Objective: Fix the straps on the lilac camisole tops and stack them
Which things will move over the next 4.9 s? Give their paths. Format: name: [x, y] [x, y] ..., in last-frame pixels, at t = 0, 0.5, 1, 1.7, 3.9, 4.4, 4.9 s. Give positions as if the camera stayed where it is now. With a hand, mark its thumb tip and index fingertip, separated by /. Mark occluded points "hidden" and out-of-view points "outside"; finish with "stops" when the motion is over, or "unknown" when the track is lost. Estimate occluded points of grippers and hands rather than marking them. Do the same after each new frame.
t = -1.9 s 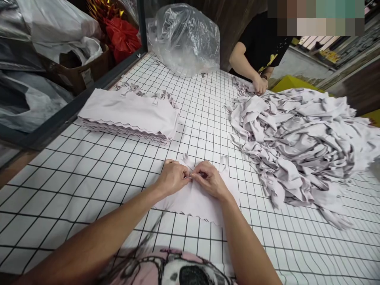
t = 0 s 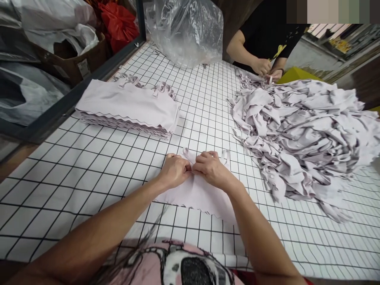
lilac camisole top: [196, 192] [199, 191] [201, 189] [205, 192] [124, 101] [122, 100] [133, 97]
left hand: [190, 172]/[188, 175] [192, 173]/[188, 175] [194, 166]/[196, 158] [176, 167]/[171, 161] [91, 100]/[87, 100] [76, 100]/[75, 99] unknown
right hand: [197, 168]/[197, 176] [200, 145]/[198, 147] [191, 133]/[199, 139] [237, 209]/[243, 212] [169, 116]/[174, 117] [167, 119]/[169, 119] [141, 102]/[154, 92]

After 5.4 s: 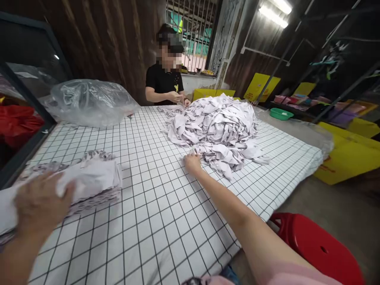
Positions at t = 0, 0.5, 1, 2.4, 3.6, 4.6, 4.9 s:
lilac camisole top: [71, 184] [54, 195] stops
lilac camisole top: [203, 154] [185, 196] [187, 196] [154, 217] [160, 239] [158, 218] [156, 224]
left hand: [83, 188]/[85, 172] [166, 224]/[162, 221] [164, 208]/[162, 208] [119, 221]/[119, 225] [139, 235]/[140, 229] [121, 217]/[119, 228] [133, 209]/[135, 210]
right hand: [185, 162]/[184, 162] [169, 223]/[164, 207] [185, 205]/[176, 195] [175, 187]/[169, 189] [184, 211]/[185, 210] [136, 194]/[141, 194] [144, 195]/[139, 188]

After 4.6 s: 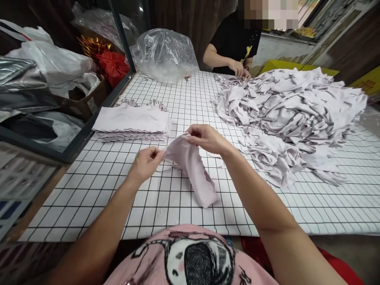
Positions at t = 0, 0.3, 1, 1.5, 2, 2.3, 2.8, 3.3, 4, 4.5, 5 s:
lilac camisole top: [193, 165] [192, 168] [193, 123] [190, 172] [193, 169] [189, 165] [190, 165] [191, 169] [187, 175] stops
left hand: [168, 151]/[164, 158] [179, 148]/[178, 152] [165, 134]/[169, 134] [161, 172]/[162, 169] [170, 156]/[168, 155] [167, 154]/[163, 154] [165, 156]/[162, 157] [164, 159]/[163, 156] [157, 179]/[155, 176] [157, 178]/[157, 175] [149, 182]/[151, 177]
right hand: [185, 138]/[187, 140] [191, 141]/[187, 135] [227, 95]/[221, 85] [206, 206]/[206, 187] [205, 189]/[207, 184] [210, 177]/[210, 184] [220, 177]/[218, 174] [231, 178]/[228, 179] [219, 197]/[212, 187] [221, 189]/[216, 187] [230, 187]/[227, 187]

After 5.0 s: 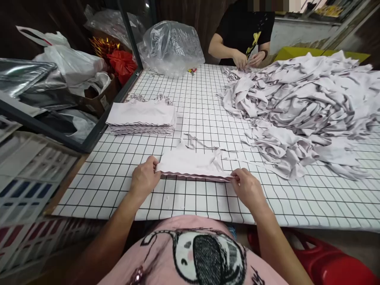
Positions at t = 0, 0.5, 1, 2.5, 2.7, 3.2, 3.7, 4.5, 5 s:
lilac camisole top: [192, 163] [198, 159] [205, 131] [195, 162] [192, 164] [192, 165] [197, 165] [194, 166] [192, 168]
left hand: [156, 171]/[158, 167] [161, 137]/[161, 134] [164, 138]/[165, 131] [210, 176]/[211, 174] [220, 176]/[222, 163] [222, 181]/[225, 167] [177, 166]/[181, 157] [189, 158]/[192, 149] [189, 159]/[192, 148]
right hand: [234, 177]/[231, 177] [243, 144]/[244, 144] [251, 144]/[248, 142] [230, 176]/[230, 174] [228, 165]/[230, 170] [230, 179]/[231, 169] [216, 175]/[213, 166] [176, 136]/[183, 142] [174, 132]/[178, 133]

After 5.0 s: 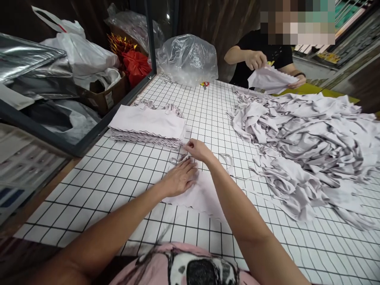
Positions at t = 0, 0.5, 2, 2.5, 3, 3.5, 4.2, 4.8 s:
left hand: [196, 182]/[200, 169] [196, 181]/[200, 168] [190, 162]/[193, 164] [189, 159]/[186, 163] [193, 164]/[195, 166] [192, 166]/[193, 168] [189, 169]/[192, 170] [189, 164]/[189, 166]
right hand: [183, 148]/[186, 149] [190, 131]/[190, 134] [188, 173]/[192, 178] [187, 173]/[190, 179] [196, 160]/[191, 161] [193, 162]/[187, 162] [190, 166]/[188, 167] [190, 153]/[188, 154]

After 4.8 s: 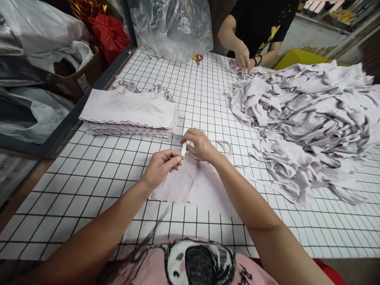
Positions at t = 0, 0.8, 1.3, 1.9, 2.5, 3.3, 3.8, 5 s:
left hand: [182, 158]/[182, 160] [189, 161]/[185, 166] [187, 164]/[189, 164] [186, 165]/[186, 167] [187, 165]/[185, 168] [188, 166]/[187, 167] [188, 166]/[187, 167] [195, 175]/[198, 158]
right hand: [184, 144]/[181, 145] [193, 140]/[186, 132] [193, 160]/[192, 161] [190, 161]/[190, 163] [190, 162]/[191, 164] [191, 163]/[191, 166] [198, 155]/[195, 159] [199, 136]/[198, 130]

